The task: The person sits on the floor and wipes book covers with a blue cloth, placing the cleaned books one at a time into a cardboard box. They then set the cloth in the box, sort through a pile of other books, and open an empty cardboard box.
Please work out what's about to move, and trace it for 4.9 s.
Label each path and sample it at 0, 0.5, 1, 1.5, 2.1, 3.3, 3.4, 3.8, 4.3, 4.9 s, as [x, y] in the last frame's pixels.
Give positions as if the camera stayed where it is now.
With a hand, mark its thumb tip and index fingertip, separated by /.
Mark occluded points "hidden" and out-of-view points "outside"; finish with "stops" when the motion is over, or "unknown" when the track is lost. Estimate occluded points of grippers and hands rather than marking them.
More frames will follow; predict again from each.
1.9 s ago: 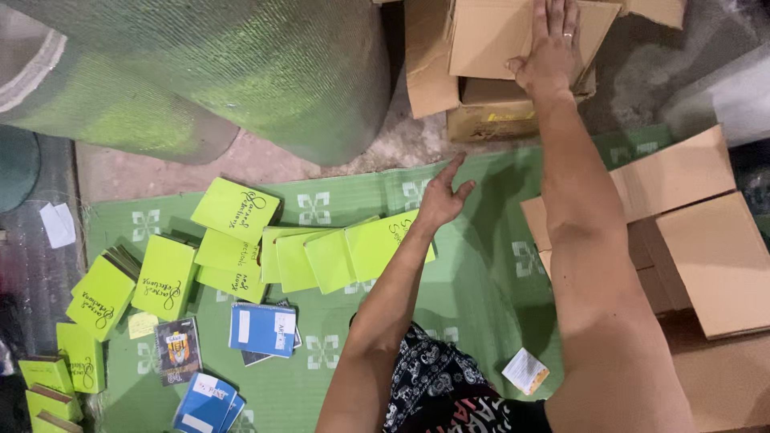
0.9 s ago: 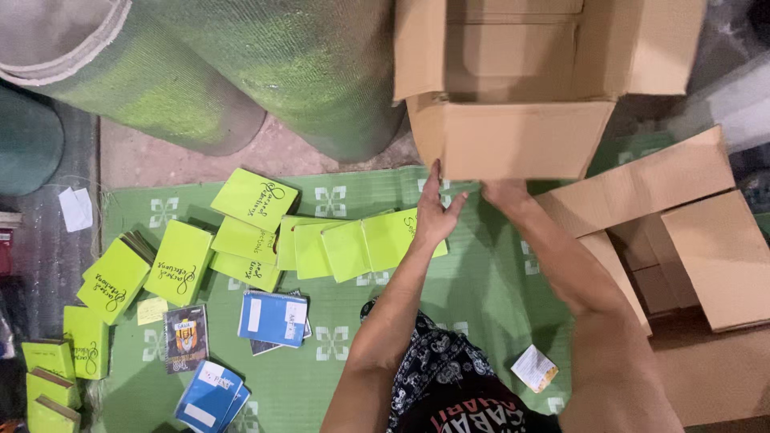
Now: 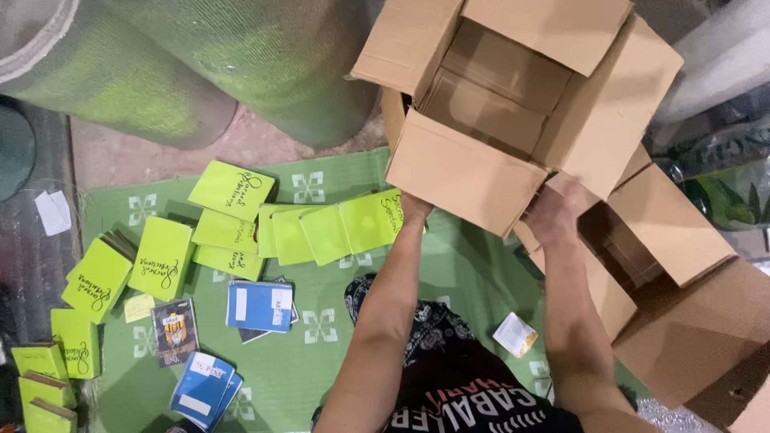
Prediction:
small cardboard box with torn flap: [395, 118] [367, 148] [311, 179] [144, 370] outside outside outside outside outside outside
left hand: [445, 182]/[431, 165] [371, 226]/[362, 209] [316, 283]/[289, 269] outside outside outside outside outside outside outside
right hand: [574, 178]/[532, 175] [522, 164]/[512, 153] [411, 176]/[391, 157] [219, 322]/[207, 298] outside outside outside outside outside outside

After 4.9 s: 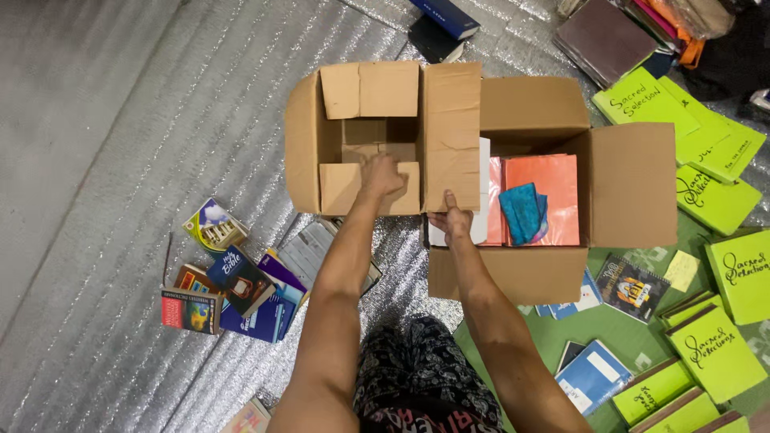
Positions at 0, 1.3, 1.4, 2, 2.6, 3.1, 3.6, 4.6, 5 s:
small cardboard box with torn flap: [375, 140] [386, 122] [387, 138] [385, 137] [379, 144] [380, 132] [389, 151] [384, 139] [372, 123]
left hand: [404, 175]/[397, 166] [384, 184]/[392, 180] [387, 199]/[397, 197] [369, 215]/[367, 195] [375, 125]/[371, 109] [366, 106]/[356, 70] [367, 80]/[370, 70] [375, 122]/[358, 87] [352, 175]/[339, 156]
right hand: [446, 187]/[442, 199] [455, 161]/[448, 164] [459, 182]/[449, 191] [379, 203]/[371, 208] [383, 109]/[374, 108] [390, 69]/[395, 26] [403, 81]/[411, 79] [398, 76]/[403, 47] [365, 134]/[363, 103]

